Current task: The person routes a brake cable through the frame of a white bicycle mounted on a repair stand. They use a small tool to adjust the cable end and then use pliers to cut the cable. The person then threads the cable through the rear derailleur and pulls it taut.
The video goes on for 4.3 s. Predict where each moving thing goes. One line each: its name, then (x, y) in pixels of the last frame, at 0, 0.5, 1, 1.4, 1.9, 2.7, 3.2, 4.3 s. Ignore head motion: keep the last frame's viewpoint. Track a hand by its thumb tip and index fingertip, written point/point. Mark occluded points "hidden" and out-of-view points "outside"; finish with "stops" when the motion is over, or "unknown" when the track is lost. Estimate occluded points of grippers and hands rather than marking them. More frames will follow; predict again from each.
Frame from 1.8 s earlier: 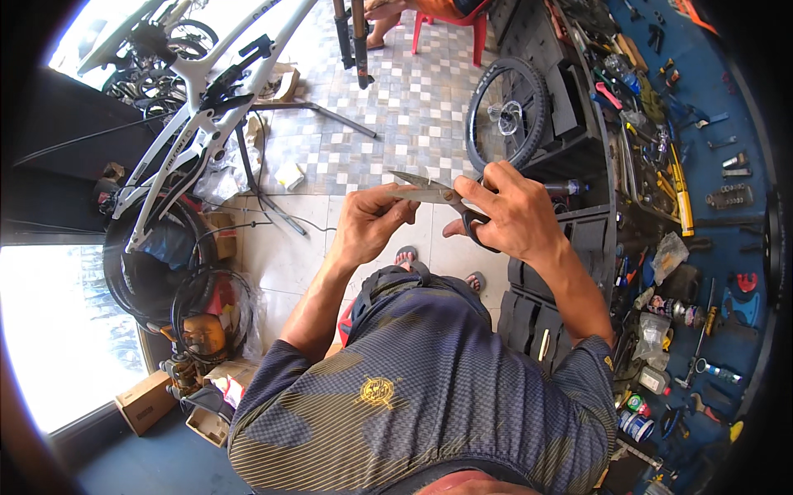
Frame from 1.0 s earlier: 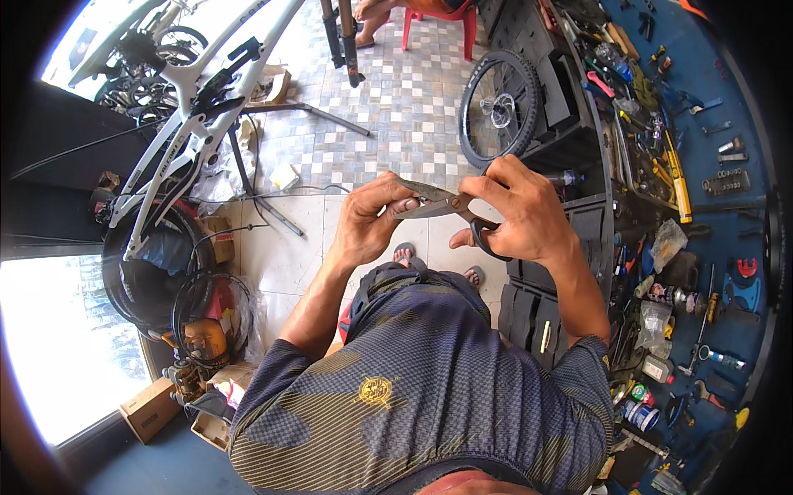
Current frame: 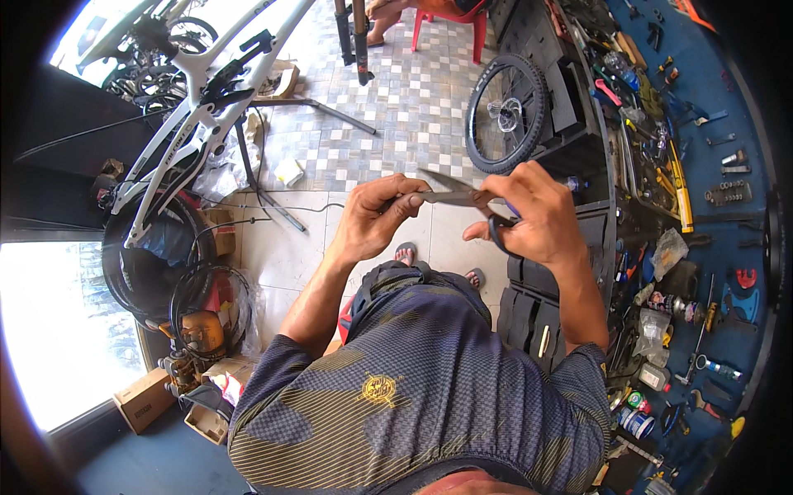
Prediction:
large scissors with black handles: (480, 199) (457, 203) (452, 206) (477, 192) (453, 204) (510, 179) (405, 171) (404, 162)
long thin black cable housing: (316, 209) (304, 212) (299, 230) (301, 234) (301, 221) (291, 222) (278, 281) (265, 278)
left hand: (419, 200)/(427, 195) (407, 206)/(413, 201) (401, 210)/(408, 204) (405, 210)/(414, 206) (404, 208)/(410, 197) (410, 203)/(424, 196) (398, 228)/(403, 220) (326, 217)/(321, 204)
right hand: (470, 234)/(491, 188) (453, 232)/(468, 191) (454, 231)/(461, 194) (464, 228)/(483, 184) (448, 236)/(462, 195) (478, 187)/(498, 155) (408, 212)/(395, 182) (387, 184)/(386, 158)

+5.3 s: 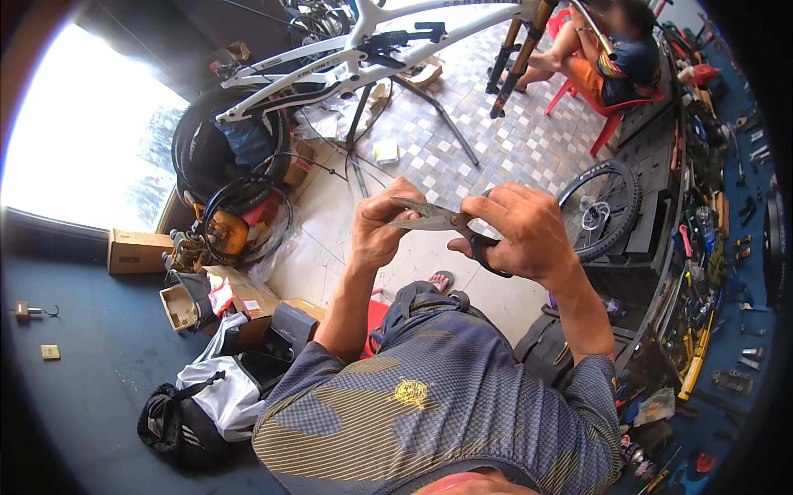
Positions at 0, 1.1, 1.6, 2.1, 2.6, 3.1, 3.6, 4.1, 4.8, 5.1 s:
large scissors with black handles: (458, 220) (467, 226) (469, 228) (474, 228) (467, 233) (466, 237) (478, 231) (487, 230) stops
left hand: (420, 217)/(424, 209) (426, 222)/(434, 212) (429, 222)/(436, 214) (430, 226)/(435, 218) (429, 231)/(437, 221) (428, 234)/(437, 228) (432, 235)/(436, 227) (441, 230)/(438, 221) stops
right hand: (457, 246)/(472, 209) (463, 261)/(483, 219) (464, 262)/(483, 219) (467, 269)/(485, 221) (464, 276)/(482, 222) (468, 279)/(483, 229) (473, 275)/(490, 225) (483, 261)/(506, 216) (486, 254)/(506, 211) (491, 247)/(506, 213)

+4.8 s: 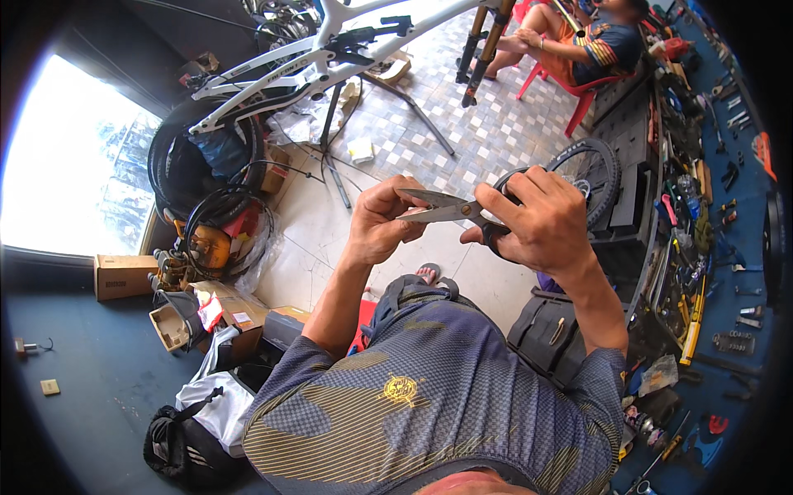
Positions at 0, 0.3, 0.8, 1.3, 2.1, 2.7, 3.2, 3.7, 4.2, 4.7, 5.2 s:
large scissors with black handles: (468, 209) (468, 208) (470, 207) (498, 202) (499, 202) (505, 197) (562, 200) (624, 355) hidden hidden hidden
long thin black cable housing: (349, 168) (350, 167) (352, 165) (358, 162) (372, 159) (371, 157) (383, 196) (483, 250) (501, 255) (433, 202) (407, 167)
left hand: (421, 216)/(421, 206) (421, 215)/(422, 206) (429, 212)/(426, 206) (448, 205)/(444, 193) (460, 194)/(460, 186) (458, 192)/(455, 187) (471, 200)/(467, 197) (550, 254)/(547, 253) (609, 302)/(608, 296) (536, 188)/(526, 167) (330, 144)/(330, 147)
right hand: (470, 236)/(486, 190) (475, 228)/(487, 192) (481, 230)/(490, 196) (491, 230)/(514, 190) (493, 227)/(515, 191) (490, 232)/(518, 191) (535, 215)/(567, 191) (618, 352)/(632, 350) (618, 339)/(630, 331) (566, 236)/(556, 233) (613, 226)/(606, 221)

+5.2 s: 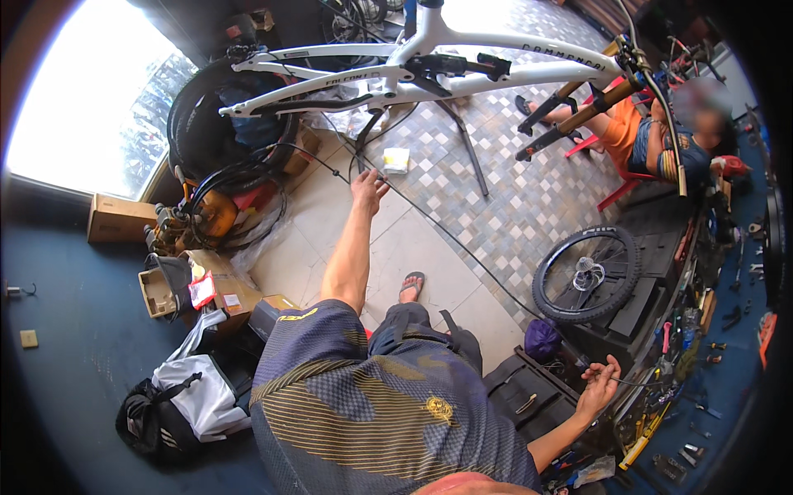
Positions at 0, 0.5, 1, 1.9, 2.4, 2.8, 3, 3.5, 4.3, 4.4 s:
long thin black cable housing: (452, 238) (476, 257) (478, 248) (467, 278) (476, 282) (488, 283) (485, 280) (524, 311) hidden hidden
left hand: (375, 169)/(374, 169) (428, 201)/(426, 199) (521, 268)/(527, 273) (541, 308)/(534, 300) (564, 303)/(559, 305) (556, 319)/(559, 315) (546, 319)/(548, 315) (559, 337)/(554, 339) (558, 319)/(552, 321) (558, 318)/(553, 319)
right hand: (613, 366)/(609, 356) (614, 337)/(608, 329) (588, 307)/(580, 303) (557, 298)/(541, 296) (561, 304)/(563, 293) (603, 319)/(604, 310) (607, 324)/(608, 316) (613, 351)/(612, 342) outside outside

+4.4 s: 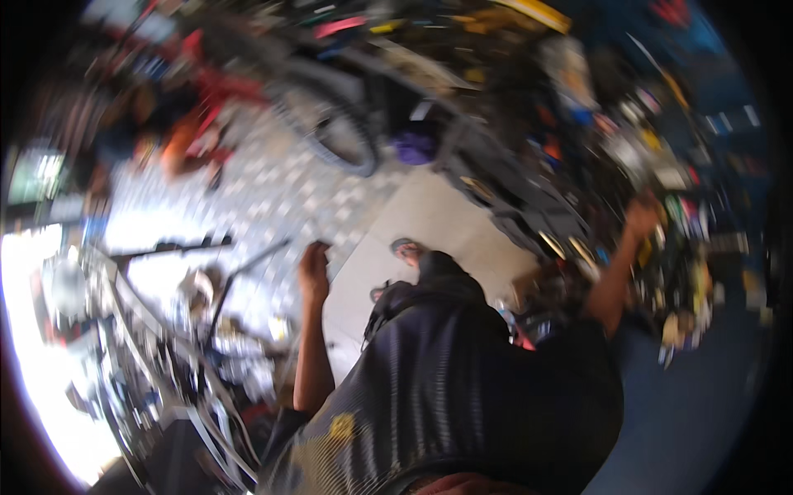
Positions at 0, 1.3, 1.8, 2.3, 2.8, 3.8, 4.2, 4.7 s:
long thin black cable housing: hidden (304, 446) (297, 447) (313, 444) (271, 451) (279, 474) (271, 463) (271, 469)
left hand: (316, 253)/(322, 252) (317, 446)/(311, 443) (307, 445)/(302, 443) (296, 447)/(294, 445) (273, 455)/(268, 450) (255, 466)/(256, 464) (251, 453)/(250, 450) (254, 464)/(250, 456)
right hand: (628, 187)/(633, 187) (291, 450)/(295, 445) (289, 452)/(291, 448) (287, 431)/(288, 425) (276, 429)/(277, 422) (254, 453)/(254, 448) (263, 465)/(263, 455) (262, 468)/(262, 462)

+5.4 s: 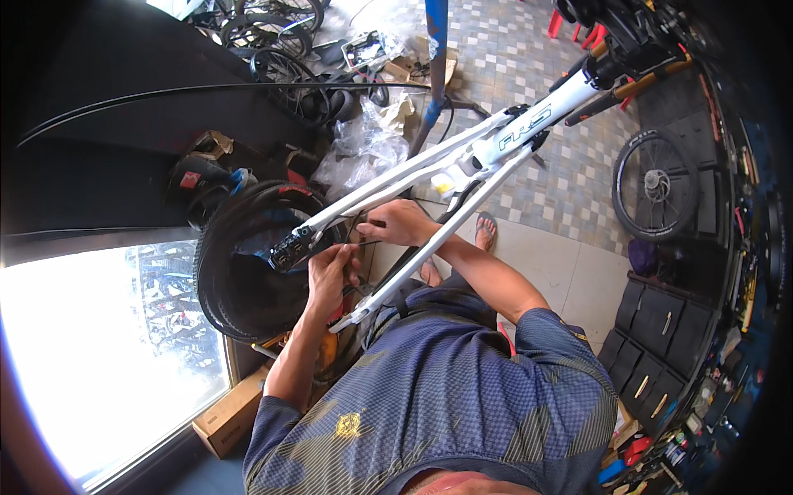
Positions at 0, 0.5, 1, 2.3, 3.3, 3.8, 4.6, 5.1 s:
long thin black cable housing: (364, 244) (369, 244) (378, 264) (370, 249) (365, 241) stops
left hand: (346, 249)/(356, 251) (360, 219)/(369, 222) (356, 222)/(370, 218) (356, 216)/(366, 217) (348, 221)/(355, 225) (344, 227)/(349, 232) (357, 224)/(364, 230) (347, 251)/(349, 249)
right hand: (362, 230)/(376, 229) (377, 250)/(384, 245) (370, 253)/(373, 249) (378, 237)/(389, 236) (376, 245)/(389, 243) (377, 242)/(388, 238) stops

